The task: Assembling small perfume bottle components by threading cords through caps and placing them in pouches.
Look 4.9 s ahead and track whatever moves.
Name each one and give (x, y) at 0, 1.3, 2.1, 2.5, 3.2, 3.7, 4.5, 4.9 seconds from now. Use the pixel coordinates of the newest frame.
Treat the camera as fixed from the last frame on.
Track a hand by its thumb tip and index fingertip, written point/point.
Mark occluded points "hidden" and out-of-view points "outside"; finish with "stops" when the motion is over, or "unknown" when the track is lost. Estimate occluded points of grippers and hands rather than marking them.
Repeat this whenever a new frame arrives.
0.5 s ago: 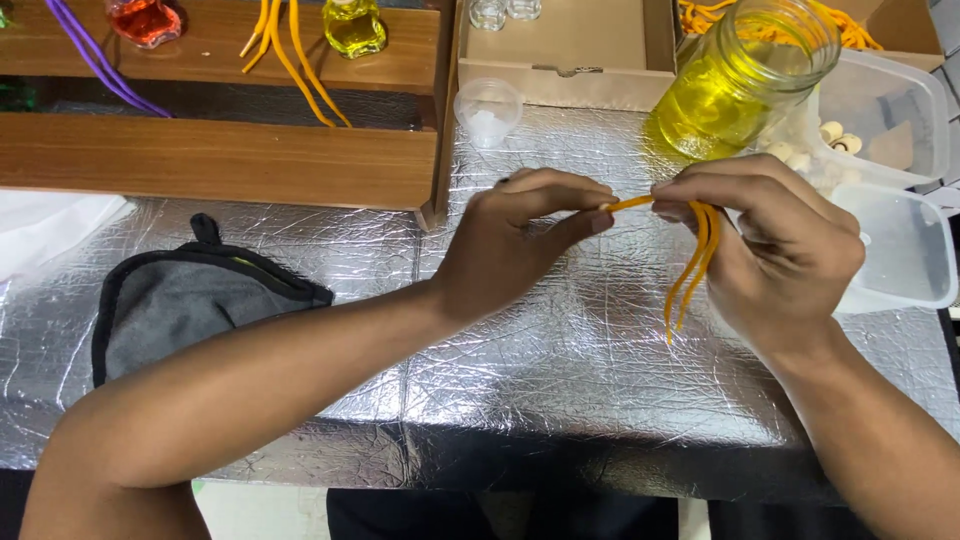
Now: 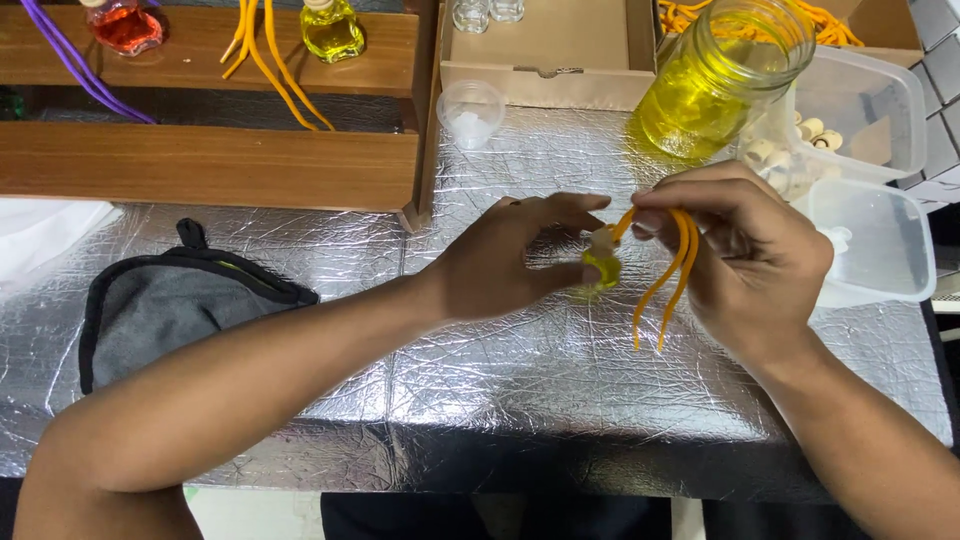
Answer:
small yellow perfume bottle with wooden cap and orange cord: (603, 261) (549, 215) (557, 228) (551, 231) (550, 226) (555, 230) (562, 242) (563, 229)
left hand: (596, 276)/(609, 208) (556, 232)/(581, 190) (570, 231)/(581, 192) (572, 237)/(579, 205) (573, 239)/(576, 199) (566, 236)/(578, 212) (564, 244)/(587, 230) (565, 233)/(575, 217)
right hand: (639, 214)/(652, 195) (596, 249)/(597, 209) (608, 232)/(603, 232) (597, 250)/(605, 249) (594, 243)/(598, 237) (599, 240)/(602, 235) (603, 260)/(601, 246) (613, 253)/(604, 237)

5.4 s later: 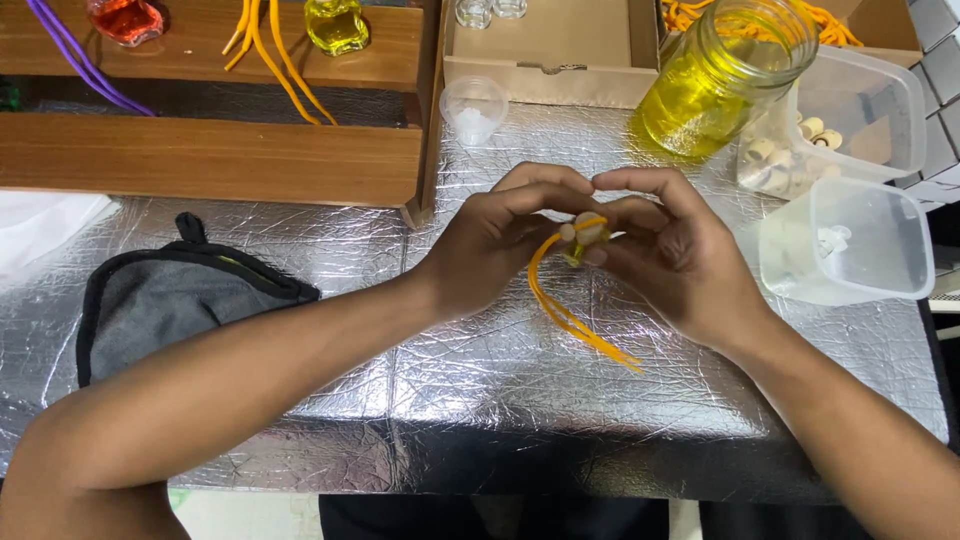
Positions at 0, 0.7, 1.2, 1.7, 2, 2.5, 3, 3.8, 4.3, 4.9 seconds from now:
small yellow perfume bottle with wooden cap and orange cord: (579, 241) (568, 232) (570, 234) (568, 236) (578, 243) (585, 235) (591, 227) (597, 212) (594, 166) (557, 154)
left hand: (568, 237)/(593, 211) (566, 222)/(576, 208) (562, 225)/(576, 207) (556, 217)/(563, 214) (564, 208)/(562, 222) (577, 221)/(570, 223) (563, 212)/(563, 205) (546, 251)/(566, 254) (550, 250)/(554, 245) (551, 251)/(553, 244)
right hand: (596, 258)/(599, 189) (587, 237)/(579, 211) (596, 231)/(583, 215) (573, 258)/(573, 216) (586, 248)/(580, 222) (595, 246)/(587, 214) (602, 235)/(600, 200) (608, 229)/(604, 194) (615, 186)/(616, 151) (590, 202)/(571, 150)

